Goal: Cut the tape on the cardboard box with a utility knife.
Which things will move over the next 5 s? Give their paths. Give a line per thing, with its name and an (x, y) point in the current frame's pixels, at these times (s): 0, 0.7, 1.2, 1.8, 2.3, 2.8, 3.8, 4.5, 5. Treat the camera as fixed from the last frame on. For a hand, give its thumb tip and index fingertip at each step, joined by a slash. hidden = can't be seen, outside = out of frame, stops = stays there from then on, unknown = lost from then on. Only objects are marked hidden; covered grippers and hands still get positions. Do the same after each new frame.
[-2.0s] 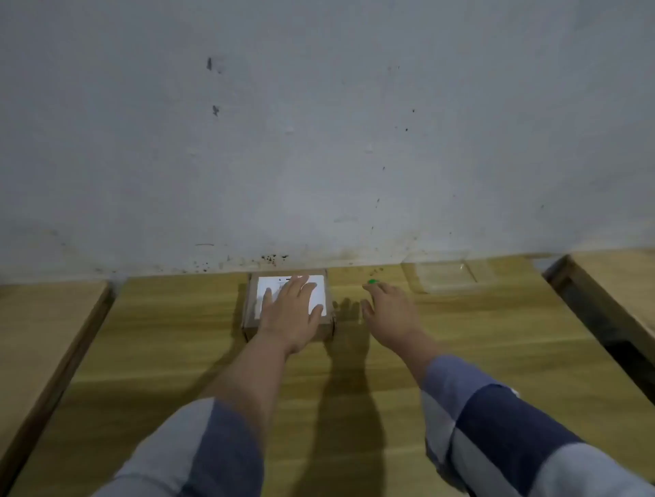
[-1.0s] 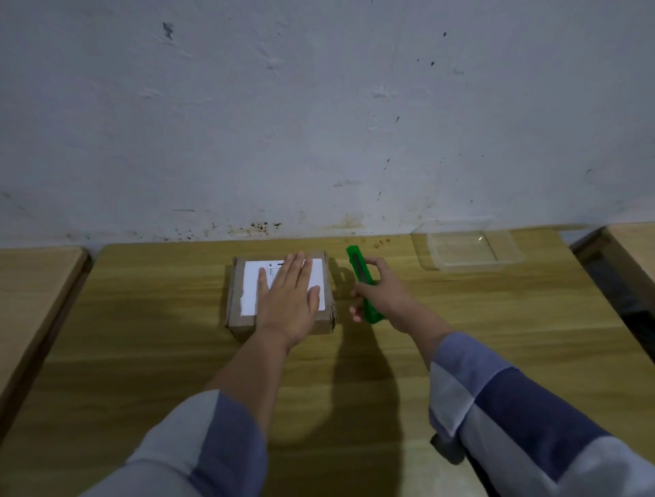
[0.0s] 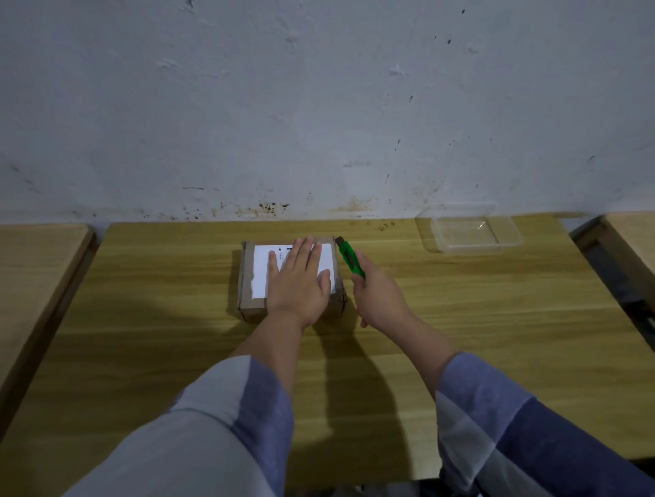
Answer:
cardboard box with white label: (293, 279) (293, 279) (293, 279) (293, 279) (290, 273) (299, 284) (301, 297) (302, 290) (300, 287)
green utility knife: (354, 265) (351, 285) (359, 321) (376, 306) (372, 279) (372, 279) (360, 302) (355, 293) (358, 329)
left hand: (325, 266)/(316, 238) (324, 265)/(316, 238) (323, 266)/(315, 239) (324, 266)/(316, 238) (325, 263)/(319, 231) (319, 271)/(301, 242) (322, 345)/(326, 289) (319, 337)/(324, 281) (323, 328)/(322, 277)
right hand: (355, 273)/(355, 245) (361, 296)/(346, 274) (364, 334)/(356, 298) (377, 317)/(374, 277) (336, 289)/(342, 280) (355, 251)/(360, 241) (367, 301)/(354, 292) (359, 293)/(360, 269) (364, 326)/(359, 299)

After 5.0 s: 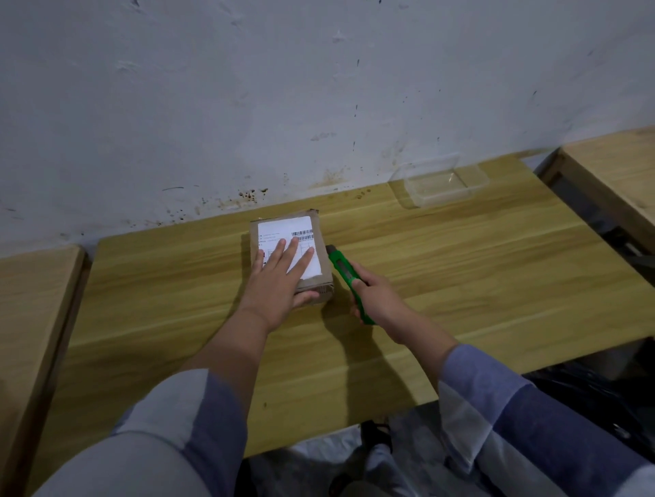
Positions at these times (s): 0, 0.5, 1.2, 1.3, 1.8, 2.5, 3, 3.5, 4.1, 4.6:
cardboard box with white label: (291, 257) (291, 257) (290, 256) (291, 258) (290, 256) (289, 258) (289, 260) (291, 252) (290, 243) (290, 243)
green utility knife: (351, 283) (352, 269) (341, 257) (344, 262) (347, 265) (361, 299) (382, 292) (364, 263) (334, 250) (301, 267)
left hand: (319, 290)/(310, 244) (320, 290)/(310, 245) (319, 290)/(308, 247) (320, 290)/(308, 249) (318, 289)/(309, 245) (319, 288)/(309, 245) (322, 290)/(309, 244) (315, 285)/(306, 235) (295, 280)/(279, 237) (294, 280)/(274, 236)
right hand: (355, 278)/(348, 256) (358, 261)/(352, 245) (346, 250)/(342, 233) (348, 254)/(342, 237) (350, 262)/(344, 243) (367, 295)/(356, 273) (383, 287)/(372, 271) (366, 254)/(362, 241) (339, 251)/(335, 242) (309, 257)/(301, 255)

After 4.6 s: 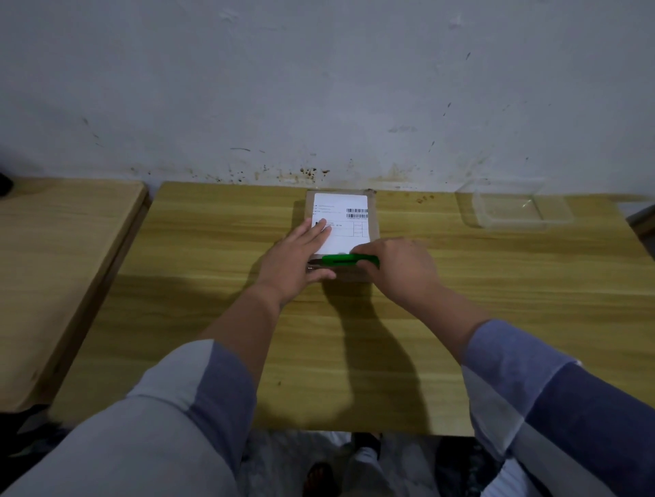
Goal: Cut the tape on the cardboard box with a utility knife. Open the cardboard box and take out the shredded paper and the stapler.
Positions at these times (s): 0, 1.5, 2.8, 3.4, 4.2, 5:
cardboard box with white label: (341, 233) (343, 233) (340, 240) (337, 247) (336, 259) (335, 239)
green utility knife: (346, 260) (413, 262) (424, 240) stops
left hand: (336, 271)/(328, 222) (337, 271)/(329, 224) (382, 247)/(358, 206) (344, 279)/(335, 230) (325, 285)/(297, 253) (286, 199)/(279, 217)
right hand: (360, 254)/(351, 249) (426, 253)/(414, 246) (379, 197)/(374, 185) (377, 256)/(387, 229) (364, 241)/(378, 215) (401, 189)/(419, 145)

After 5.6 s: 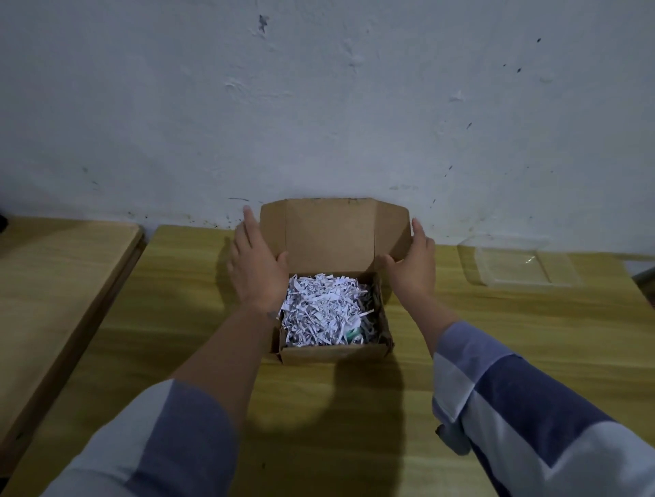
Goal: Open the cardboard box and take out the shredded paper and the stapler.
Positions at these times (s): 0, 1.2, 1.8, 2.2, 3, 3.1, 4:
bunch of white shredded paper: (325, 309) (324, 314) (322, 318) (326, 303) (541, 357) (556, 372) (565, 399)
left hand: (284, 250)/(243, 207) (315, 324)/(336, 277) (315, 329)/(335, 284) (328, 316)/(338, 278) (552, 377)/(588, 337) (568, 378)/(600, 346) (574, 419)/(592, 362)
right hand: (384, 254)/(416, 219) (324, 338)/(346, 283) (323, 331)/(342, 287) (329, 324)/(337, 268) (548, 393)/(561, 335) (570, 405)/(576, 352) (571, 433)/(608, 379)

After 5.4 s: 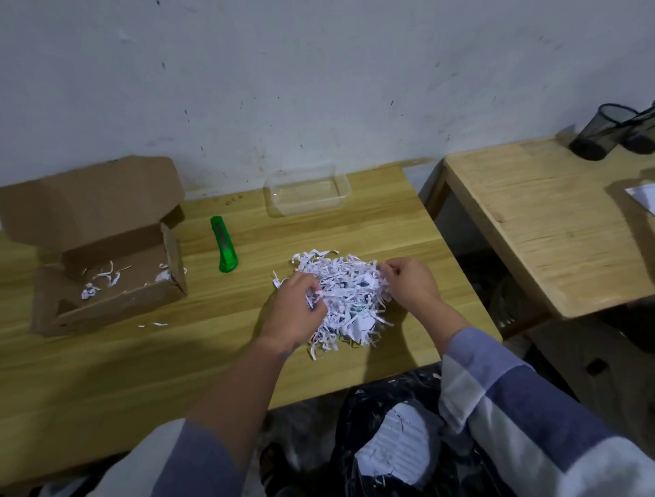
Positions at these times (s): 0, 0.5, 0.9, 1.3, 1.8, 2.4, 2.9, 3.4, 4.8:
mint green stapler: hidden hidden (357, 300) (357, 300) (359, 304) (358, 255) (372, 214) (375, 230) hidden
mint green stapler: hidden hidden (332, 281) (332, 281) (332, 281) (332, 281) (332, 281) (332, 281) (356, 215)
left hand: (323, 299)/(320, 297) (344, 298)/(334, 264) (338, 312)/(322, 266) (340, 312)/(324, 260) (342, 316)/(323, 261) (343, 319)/(322, 261) (343, 318)/(324, 260) (341, 316)/(325, 258) (346, 325)/(326, 266)
right hand: (383, 267)/(377, 270) (351, 273)/(339, 277) (385, 272)/(379, 267) (352, 263)/(342, 265) (342, 275)/(367, 288) (342, 245)/(361, 235) (368, 190)/(383, 183) (365, 207)/(376, 212) (354, 200)/(368, 186)

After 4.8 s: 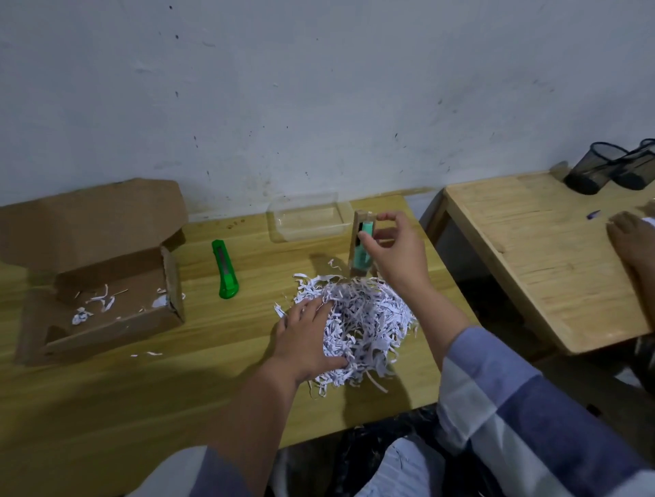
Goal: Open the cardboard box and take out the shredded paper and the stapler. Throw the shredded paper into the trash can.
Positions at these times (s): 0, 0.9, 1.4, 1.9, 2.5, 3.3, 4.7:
bunch of white shredded paper: (350, 328) (354, 324) (340, 327) (401, 394) outside (409, 494) outside
mint green stapler: (362, 244) (393, 250) stops
left hand: (349, 357)/(329, 294) (350, 351)/(332, 291) (343, 361)/(334, 297) (364, 411)/(392, 351) outside outside/(406, 469) (320, 417)/(319, 388)
right hand: (361, 230)/(375, 216) (369, 259)/(370, 250) (347, 351)/(346, 294) (411, 413)/(410, 355) outside outside/(414, 483) (373, 415)/(376, 373)

